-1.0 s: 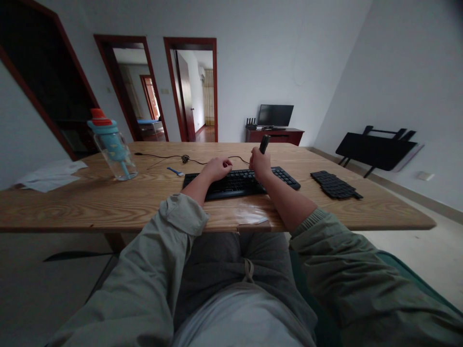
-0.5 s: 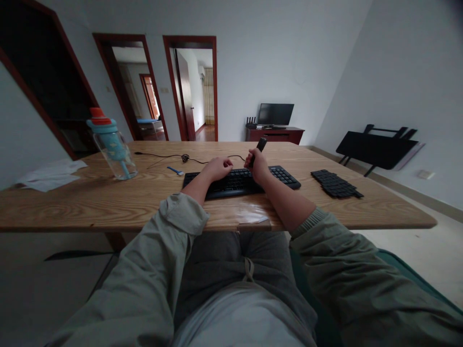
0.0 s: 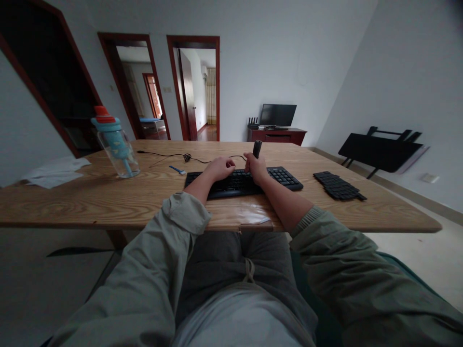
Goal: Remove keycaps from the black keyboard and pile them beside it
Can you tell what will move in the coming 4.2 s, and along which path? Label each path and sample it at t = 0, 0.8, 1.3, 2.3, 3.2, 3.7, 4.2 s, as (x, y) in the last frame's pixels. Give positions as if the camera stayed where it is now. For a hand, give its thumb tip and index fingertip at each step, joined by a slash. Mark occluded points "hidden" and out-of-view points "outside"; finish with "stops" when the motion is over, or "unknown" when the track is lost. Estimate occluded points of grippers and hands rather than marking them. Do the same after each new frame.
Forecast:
black keycap puller tool: (256, 152) (252, 152) (250, 151) (254, 150) hidden hidden (393, 167)

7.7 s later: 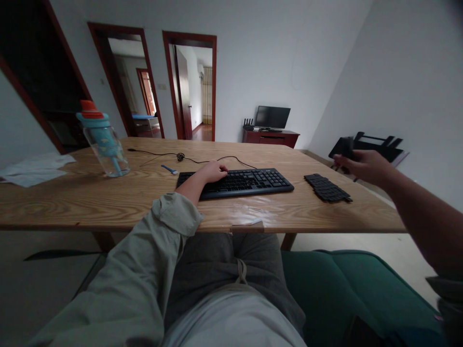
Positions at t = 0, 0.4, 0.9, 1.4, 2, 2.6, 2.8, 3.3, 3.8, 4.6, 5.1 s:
black keycap puller tool: (345, 151) (249, 151) (256, 156) (257, 156) (259, 156) (262, 155) (262, 155) (263, 157) (261, 158) (259, 155) (256, 155)
left hand: (226, 174)/(228, 174) (227, 174)/(229, 174) (242, 176)/(243, 174) (238, 175)/(242, 173) (239, 174)/(242, 173) (243, 173)/(242, 174) (245, 177)/(245, 177) (241, 174)/(241, 174) (240, 178)/(241, 176) (237, 172)/(237, 172) (236, 173)/(237, 173)
right hand: (333, 161)/(336, 165) (243, 152)/(250, 161) (248, 154)/(251, 165) (249, 154)/(252, 167) (251, 153)/(252, 166) (252, 151)/(253, 164) (252, 151)/(252, 164) (250, 156)/(253, 165) (250, 158)/(254, 167) (248, 160)/(249, 161) (243, 159)/(245, 162)

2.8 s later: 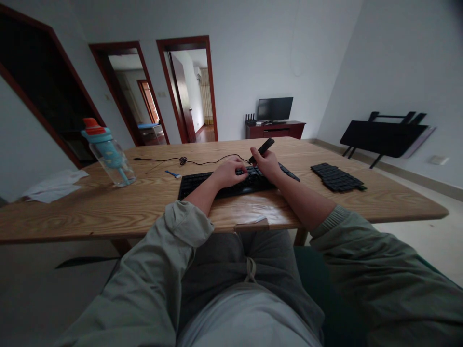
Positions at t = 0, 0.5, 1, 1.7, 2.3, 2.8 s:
black keycap puller tool: (262, 150) (263, 152) (262, 153) (259, 151) (256, 151) (250, 150)
left hand: (247, 175)/(247, 174) (242, 172)/(243, 172) (242, 176)/(244, 174) (238, 171)/(239, 171) stops
right hand: (251, 147)/(253, 160) (249, 152)/(254, 162) (250, 155)/(255, 164) (249, 157)/(250, 157) (243, 156)/(246, 159) (242, 154)/(242, 158)

